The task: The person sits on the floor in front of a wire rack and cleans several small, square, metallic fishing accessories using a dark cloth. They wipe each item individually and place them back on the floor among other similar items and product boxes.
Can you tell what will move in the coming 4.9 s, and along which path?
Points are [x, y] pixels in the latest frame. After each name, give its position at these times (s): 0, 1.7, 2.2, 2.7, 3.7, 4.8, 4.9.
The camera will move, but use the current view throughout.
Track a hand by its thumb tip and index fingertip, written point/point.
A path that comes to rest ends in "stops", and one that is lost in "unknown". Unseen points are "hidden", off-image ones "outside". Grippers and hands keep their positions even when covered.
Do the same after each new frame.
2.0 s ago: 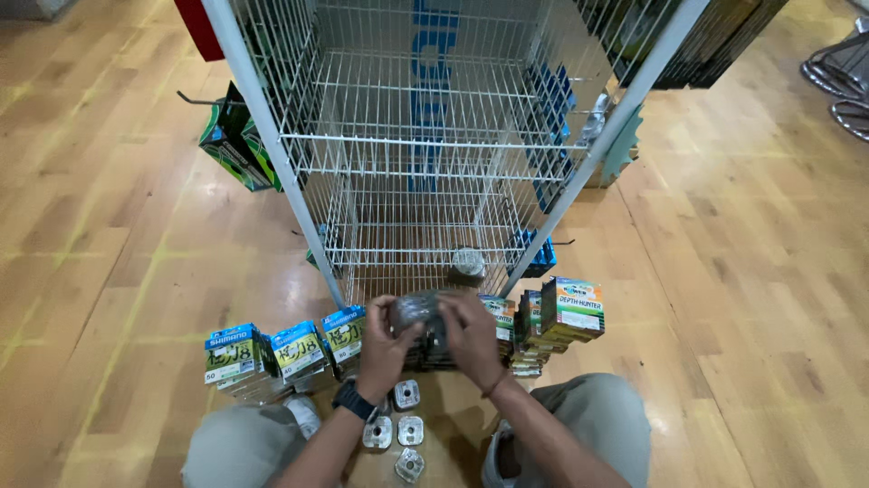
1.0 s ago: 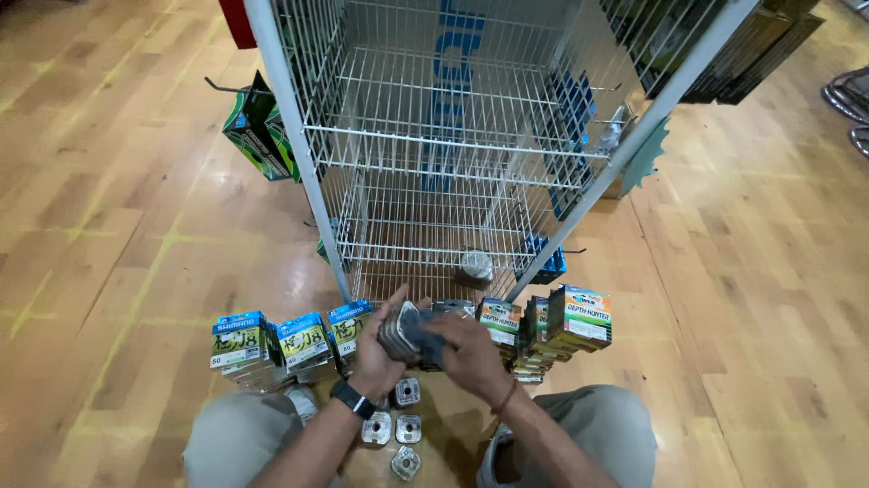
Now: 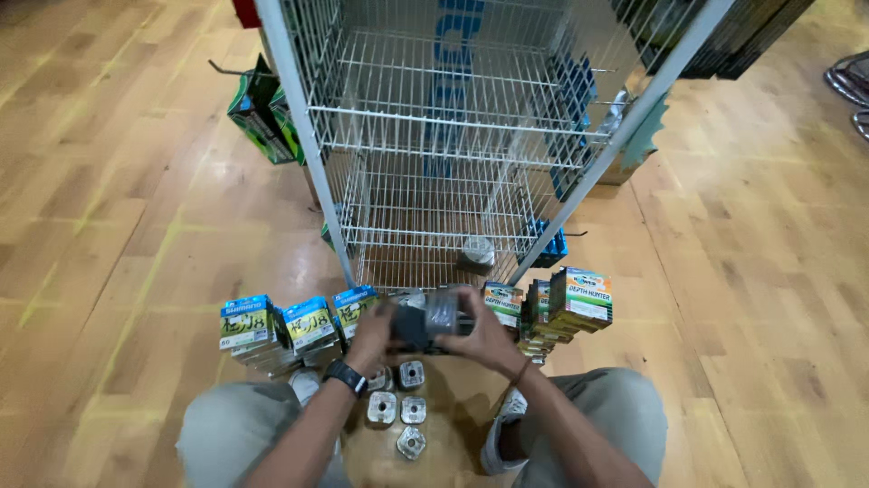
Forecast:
dark blue-gray cloth: [409, 327] hidden hidden [352, 329] [375, 295] [361, 285] [344, 279]
stack of square fishing line spools: [443, 313] [390, 247] [392, 251] [383, 245] stops
right hand: [432, 344]/[446, 293] [407, 294]/[396, 294] [411, 302]/[391, 288] [395, 294]/[402, 281] [416, 388]/[429, 385] [391, 445]/[399, 434] [399, 445]/[406, 434]

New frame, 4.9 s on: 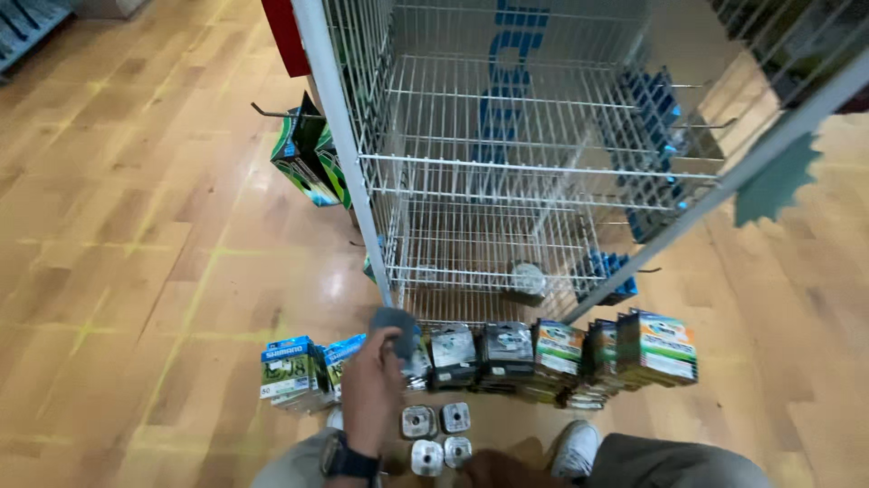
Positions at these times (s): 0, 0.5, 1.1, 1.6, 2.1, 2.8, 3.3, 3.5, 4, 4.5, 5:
dark blue-gray cloth: [394, 332] [451, 339] [527, 372] [499, 343] [493, 396] [477, 386] [464, 377] [461, 375] [484, 361] [474, 377] [513, 381]
square fishing line spool: hidden [480, 339] [489, 321] [478, 349] [433, 333] [430, 349] [453, 361] [468, 347] [453, 350] [459, 345] [455, 350]
left hand: [388, 345]/[401, 334] [469, 349]/[470, 350] [492, 331]/[497, 322] [500, 335]/[497, 311] [395, 321]/[453, 321] [401, 343]/[445, 333] [441, 359]/[473, 349] [452, 352]/[485, 360] [435, 354]/[462, 334] [434, 350]/[475, 332] [458, 362]/[456, 338]
right hand: outside/[452, 477] [486, 353]/[482, 336] [515, 358]/[510, 338] [496, 344]/[484, 331] [499, 402]/[474, 382] [475, 445]/[482, 447] [481, 392]/[464, 368] [465, 400]/[448, 384] [466, 390]/[462, 355] [471, 400]/[450, 389] [521, 374]/[512, 358]

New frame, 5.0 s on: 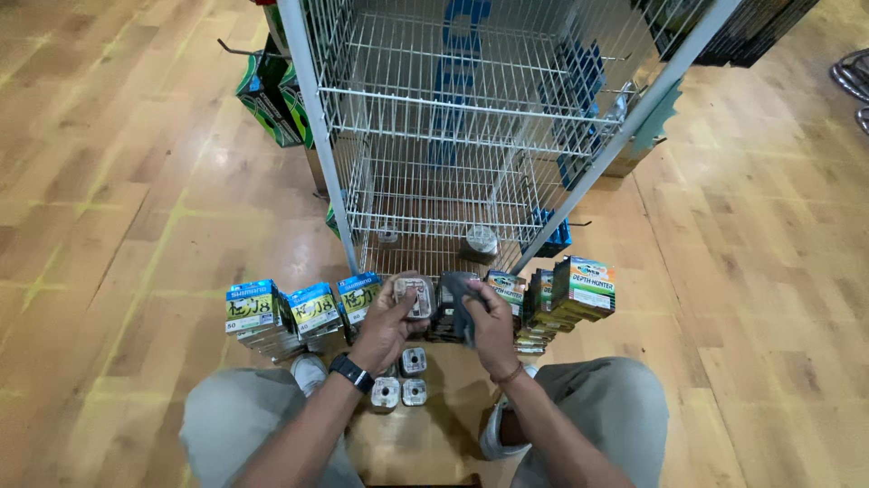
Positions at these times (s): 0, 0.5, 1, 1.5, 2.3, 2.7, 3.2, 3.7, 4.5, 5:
dark blue-gray cloth: [458, 304] [428, 312] [466, 302] [447, 309] [454, 319] [444, 348] [419, 318] [422, 319] [417, 332] [429, 320]
square fishing line spool: [413, 297] [406, 290] [415, 292] [426, 303] [425, 312] [424, 308] [421, 288] [419, 290] [415, 292] hidden
left hand: [411, 290]/[411, 273] [413, 278]/[402, 282] [413, 294]/[417, 283] [415, 301]/[430, 288] [427, 309]/[418, 290] [397, 291]/[427, 276] [394, 286]/[426, 278] [402, 289]/[426, 317] [387, 282]/[415, 269] [432, 306]/[438, 282]
right hand: [465, 297]/[458, 284] [434, 316]/[421, 297] [460, 297]/[458, 280] [434, 308]/[441, 284] [438, 321]/[439, 308] [432, 336]/[419, 338] [431, 333]/[400, 317] [429, 345]/[412, 300] [416, 337]/[406, 326] [426, 324]/[415, 313]

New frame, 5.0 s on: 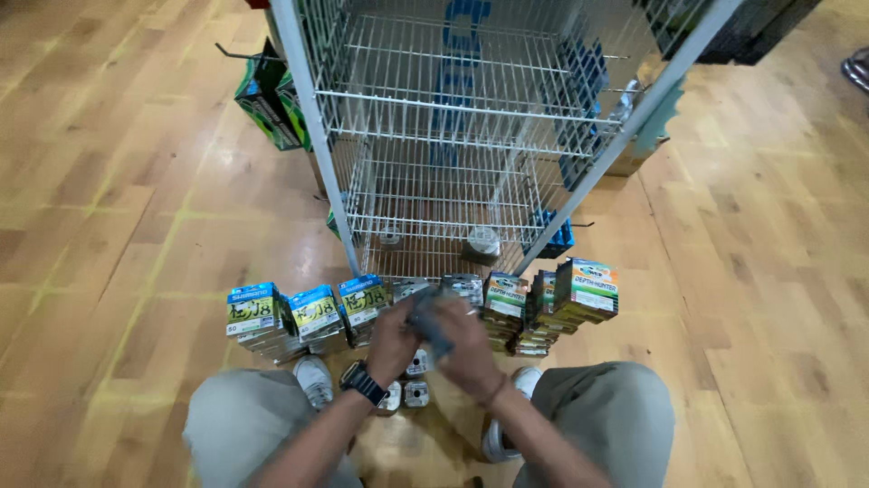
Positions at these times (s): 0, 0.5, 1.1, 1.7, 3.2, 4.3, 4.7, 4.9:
dark blue-gray cloth: [428, 323] [440, 315] [427, 318] [446, 306] [419, 320] [465, 310] [428, 300] [423, 306]
square fishing line spool: hidden hidden [404, 300] [411, 300] [403, 294] [425, 301] [410, 309] [411, 306]
left hand: [431, 308]/[437, 284] [430, 307]/[438, 294] [412, 296]/[417, 288] [414, 280]/[398, 279] [381, 269]/[415, 265] [423, 299]/[422, 281] [408, 288]/[423, 287] [389, 279]/[423, 288]
right hand: [425, 326]/[413, 316] [435, 318]/[429, 298] [424, 326]/[422, 294] [436, 319]/[447, 279] [439, 326]/[421, 325] [470, 286]/[463, 275] [409, 330]/[409, 299] [403, 338]/[400, 316]

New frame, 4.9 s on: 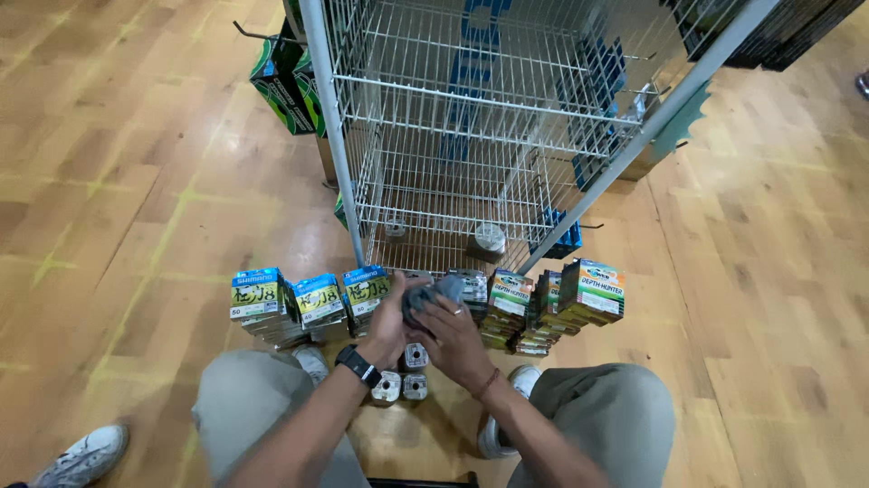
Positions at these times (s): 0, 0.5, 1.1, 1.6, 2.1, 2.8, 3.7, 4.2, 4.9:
dark blue-gray cloth: [430, 301] [475, 317] [416, 325] [326, 263] [297, 249] [331, 261] [386, 293] [379, 285] [383, 286]
square fishing line spool: [419, 300] [420, 291] [445, 294] [413, 256] [405, 265] [388, 256] stops
square fishing line spool: [414, 386] [414, 386] [414, 386] [414, 386] [414, 386] [414, 386] [415, 394] [425, 370] [446, 318]
left hand: [397, 272]/[430, 283] [412, 278]/[416, 275] [417, 303]/[411, 294] [303, 252]/[308, 237] [284, 251]/[271, 233] [320, 252]/[310, 245] [377, 267]/[373, 273] [373, 268]/[367, 274] [379, 264]/[393, 267]
right hand: [408, 332]/[407, 310] [475, 287]/[484, 286] [453, 289]/[454, 297] [418, 255]/[418, 258] [408, 255]/[409, 265] [427, 286]/[423, 283] [411, 394]/[417, 399] [417, 387]/[414, 398] [442, 319]/[453, 308]

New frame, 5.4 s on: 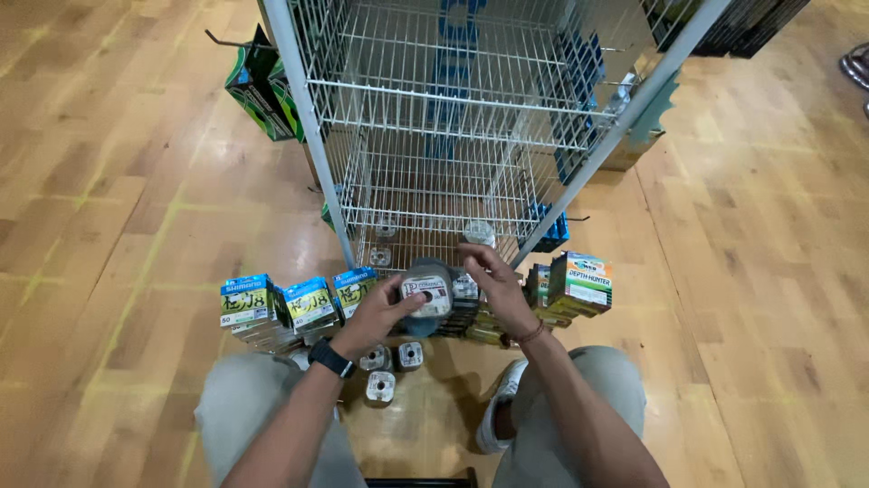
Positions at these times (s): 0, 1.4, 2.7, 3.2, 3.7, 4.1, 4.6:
dark blue-gray cloth: [424, 320] [436, 271] [430, 274] [463, 262] [429, 274] [426, 264] [448, 265]
square fishing line spool: [426, 293] [424, 262] [414, 256] [419, 260] [408, 261] [414, 263] [423, 268]
left hand: [427, 293]/[431, 284] [409, 234]/[434, 231] [392, 236]/[409, 232] [386, 236]/[430, 236] [384, 238]/[417, 237] [397, 239]/[427, 240] [406, 251]/[428, 236]
right hand: [467, 256]/[458, 241] [449, 256]/[437, 247] [432, 280]/[414, 276] [466, 252]/[456, 235] [433, 284]/[419, 268] [429, 271]/[418, 261] [436, 257]/[437, 245]

